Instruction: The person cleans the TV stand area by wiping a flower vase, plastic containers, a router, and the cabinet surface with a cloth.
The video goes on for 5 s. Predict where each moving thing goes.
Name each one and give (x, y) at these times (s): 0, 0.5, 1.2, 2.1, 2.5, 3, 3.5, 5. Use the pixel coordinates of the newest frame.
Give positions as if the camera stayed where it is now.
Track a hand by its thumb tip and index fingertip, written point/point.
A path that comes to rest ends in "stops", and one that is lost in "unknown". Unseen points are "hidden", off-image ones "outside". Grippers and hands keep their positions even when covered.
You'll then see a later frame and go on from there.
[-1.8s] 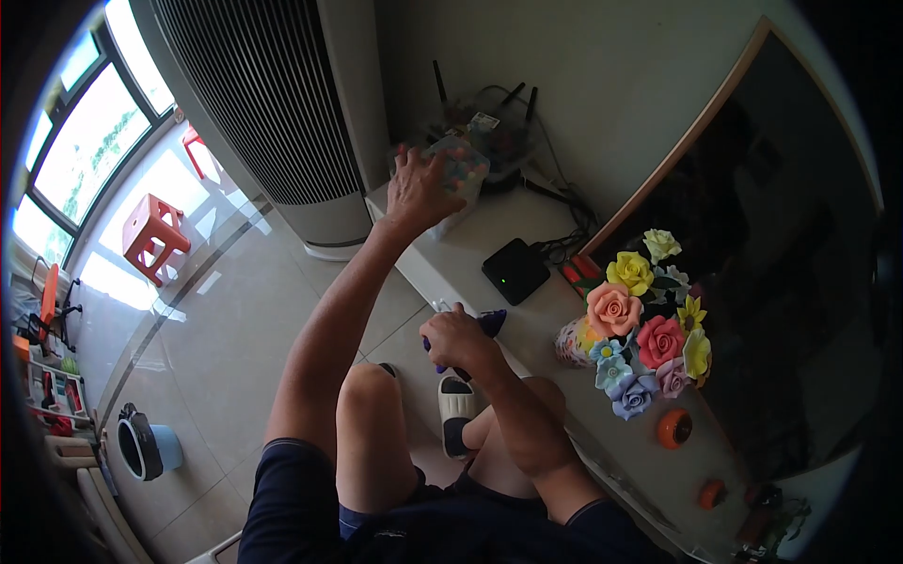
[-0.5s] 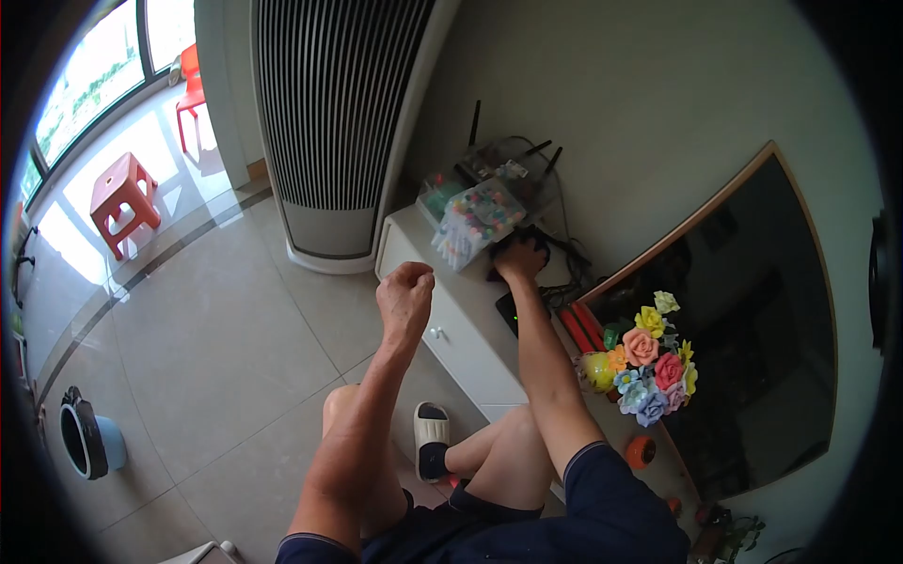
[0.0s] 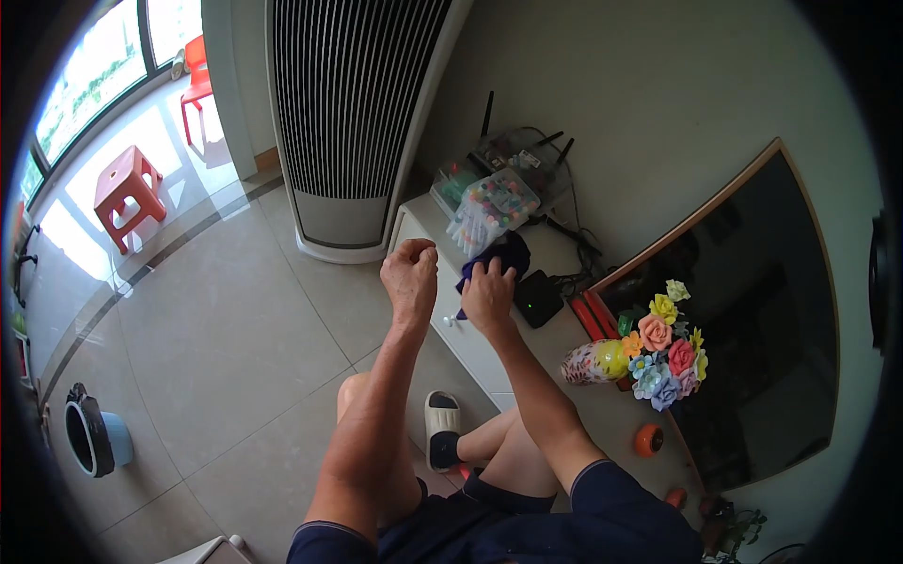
purple cloth: (497, 261) (414, 243) (430, 233) (523, 374) (549, 406) (554, 460) (555, 460) (600, 426)
left hand: (428, 250)/(431, 246) (390, 240)/(395, 236) (392, 239)/(397, 235) (424, 268)/(429, 265) (454, 296)/(455, 295) (471, 321)/(470, 323) (509, 342)/(508, 342) outside
right hand: (472, 283)/(478, 271) (407, 256)/(408, 232) (429, 263)/(422, 239) (533, 373)/(528, 357) (580, 413)/(570, 392) (565, 446)/(556, 446) (572, 457)/(573, 459) (614, 431)/(625, 423)

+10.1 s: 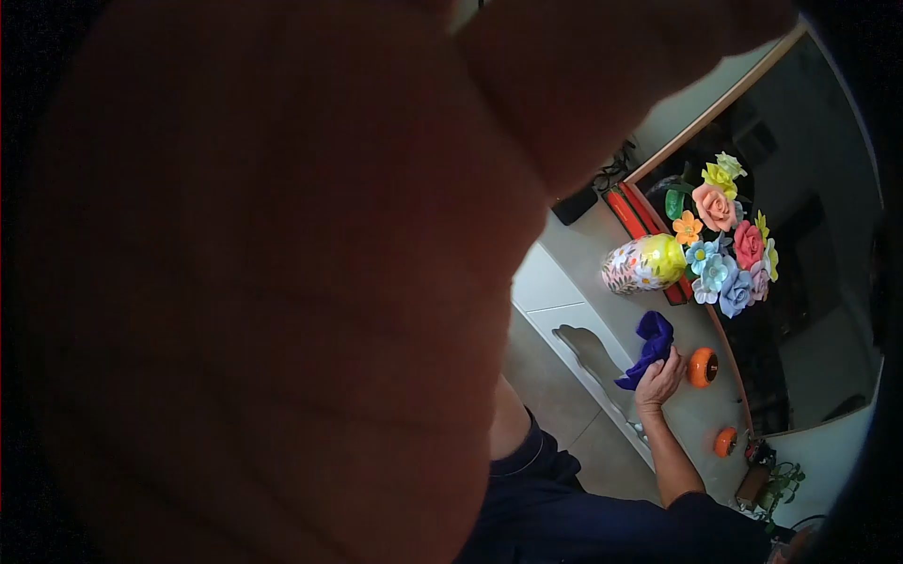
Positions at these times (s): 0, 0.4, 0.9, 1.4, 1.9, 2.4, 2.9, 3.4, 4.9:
purple cloth: (649, 347) (651, 357) (651, 344) (645, 327) (637, 336) (616, 404) (586, 370) (546, 307) (471, 210)
left hand: (368, 253)/(361, 228) (525, 249)/(521, 231) (490, 216)/(507, 160) outside (528, 139)/(535, 135) (486, 170)/(477, 173) (485, 158)/(478, 163) (550, 229)/(539, 220) (445, 168)/(456, 171)
right hand: (658, 362)/(673, 345) (660, 362)/(673, 347) (658, 363)/(672, 344) (638, 347)/(661, 327) (628, 360)/(645, 336) (638, 390)/(628, 386) (610, 352)/(601, 349) (581, 282)/(562, 261) (564, 256)/(563, 253)

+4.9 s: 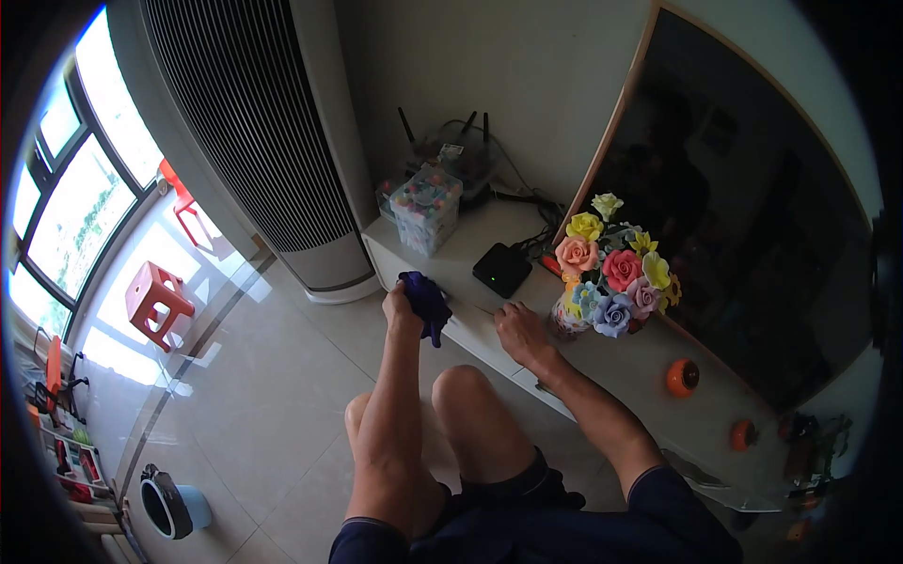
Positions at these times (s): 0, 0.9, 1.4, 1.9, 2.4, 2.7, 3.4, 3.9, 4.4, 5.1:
purple cloth: (427, 305) (443, 297) (473, 317) (456, 315) (420, 289) (434, 297) (453, 322) (461, 322) (464, 325) (469, 334)
left hand: (400, 277)/(410, 277) (425, 275)/(436, 273) (470, 309)/(472, 302) (436, 295)/(442, 287) (400, 281)/(402, 281) (420, 282)/(402, 286) (444, 306)/(446, 297) (445, 298)/(457, 298) (451, 297)/(454, 291) (465, 316)/(466, 309)

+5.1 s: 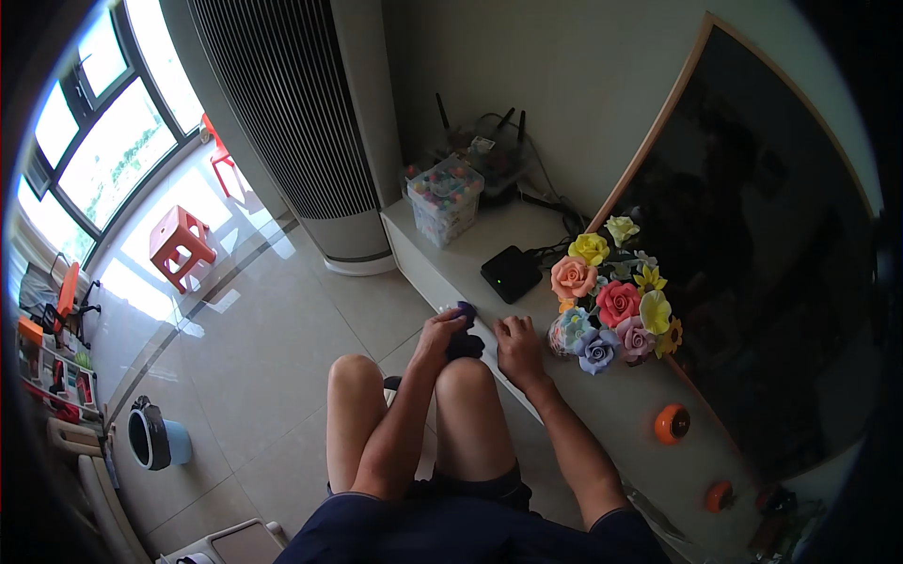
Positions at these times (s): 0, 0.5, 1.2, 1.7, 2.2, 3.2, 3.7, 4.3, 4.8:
purple cloth: (464, 333) (443, 264) (460, 298) (523, 391) (572, 468) (608, 385) (613, 384) stops
vase of colorful flowers: (601, 307) (601, 307) (601, 307) (601, 307) (601, 307) (601, 307) (602, 315) (574, 296) (539, 219)
left hand: (463, 314)/(466, 306) (451, 282)/(457, 270) (467, 312)/(473, 301) (514, 397)/(521, 363) (500, 443)/(505, 426) (551, 360)/(539, 290) (585, 355)/(581, 326) (589, 349)/(594, 315) (559, 270)/(545, 237)
right hand: (503, 338)/(498, 324) (498, 341)/(497, 325) (504, 362)/(504, 348) (545, 386)/(511, 371) (589, 468)/(583, 435) (589, 394)/(612, 381) (590, 394)/(613, 382) (594, 397)/(616, 387) (595, 397)/(619, 387)

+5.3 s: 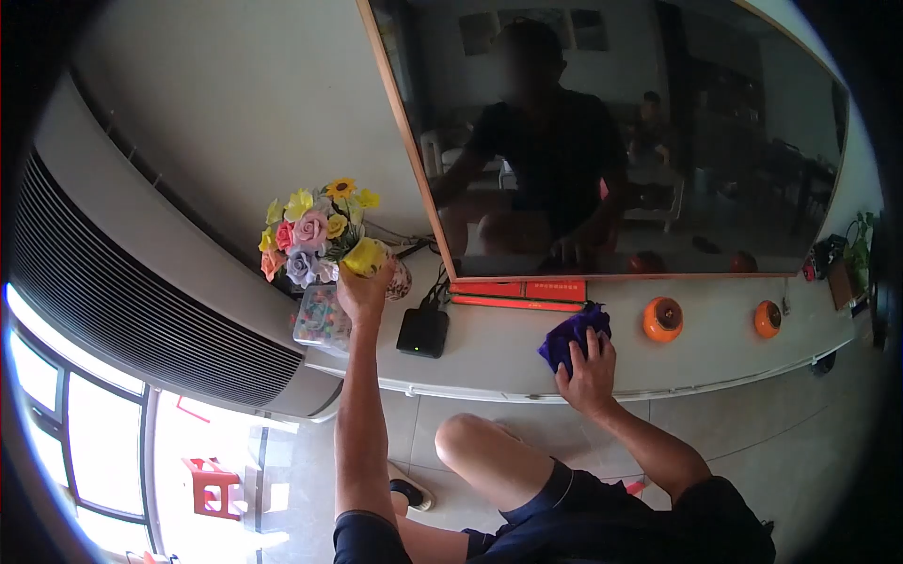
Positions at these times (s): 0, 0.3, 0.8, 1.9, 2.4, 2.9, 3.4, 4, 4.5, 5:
purple cloth: (573, 338) (572, 337) (569, 337) (533, 336) (459, 326) (457, 332) (478, 364) (594, 318) (518, 371) (424, 388)
vase of colorful flowers: (341, 248) (358, 241) (373, 233) stops
left hand: (391, 263)/(357, 256) (405, 260)/(376, 253) (408, 252)/(386, 243) (392, 389)/(381, 367) (424, 458)/(415, 442) (402, 462)/(392, 446) (388, 459)/(379, 445) (383, 468)/(374, 453) (393, 469)/(385, 460) (385, 458)/(377, 457)
right hand: (565, 368)/(576, 343) (563, 367)/(575, 342) (563, 368)/(574, 343) (522, 364)/(531, 338) (456, 355)/(460, 337) (455, 360)/(456, 333) (490, 386)/(487, 363) (590, 331)/(602, 313) (520, 394)/(524, 370) (435, 397)/(423, 382)

